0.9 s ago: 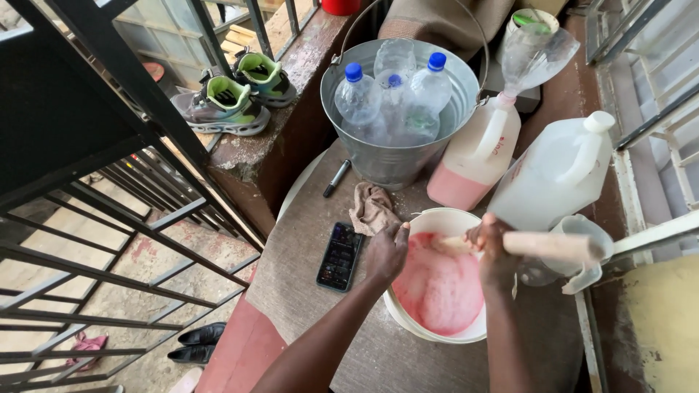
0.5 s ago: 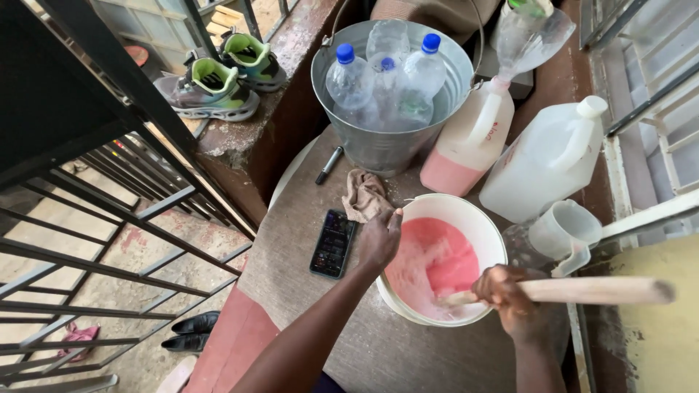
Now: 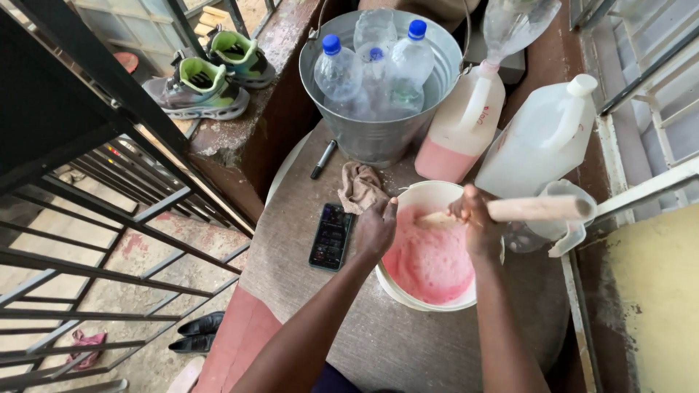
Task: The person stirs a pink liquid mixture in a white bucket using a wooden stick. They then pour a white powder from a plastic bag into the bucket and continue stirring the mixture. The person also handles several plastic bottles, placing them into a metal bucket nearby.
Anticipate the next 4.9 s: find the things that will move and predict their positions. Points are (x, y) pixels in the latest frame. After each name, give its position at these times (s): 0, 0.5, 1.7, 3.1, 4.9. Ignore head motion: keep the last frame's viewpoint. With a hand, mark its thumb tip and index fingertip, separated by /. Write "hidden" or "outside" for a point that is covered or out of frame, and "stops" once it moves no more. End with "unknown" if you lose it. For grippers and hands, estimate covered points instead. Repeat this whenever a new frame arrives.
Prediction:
wooden stirring stick: (502, 210) (555, 252) (511, 188) (498, 202) (470, 260)
right hand: (470, 188)/(465, 218) (511, 248)/(512, 273) (479, 180)/(479, 211) (470, 186)/(462, 214) (689, 59)/outside

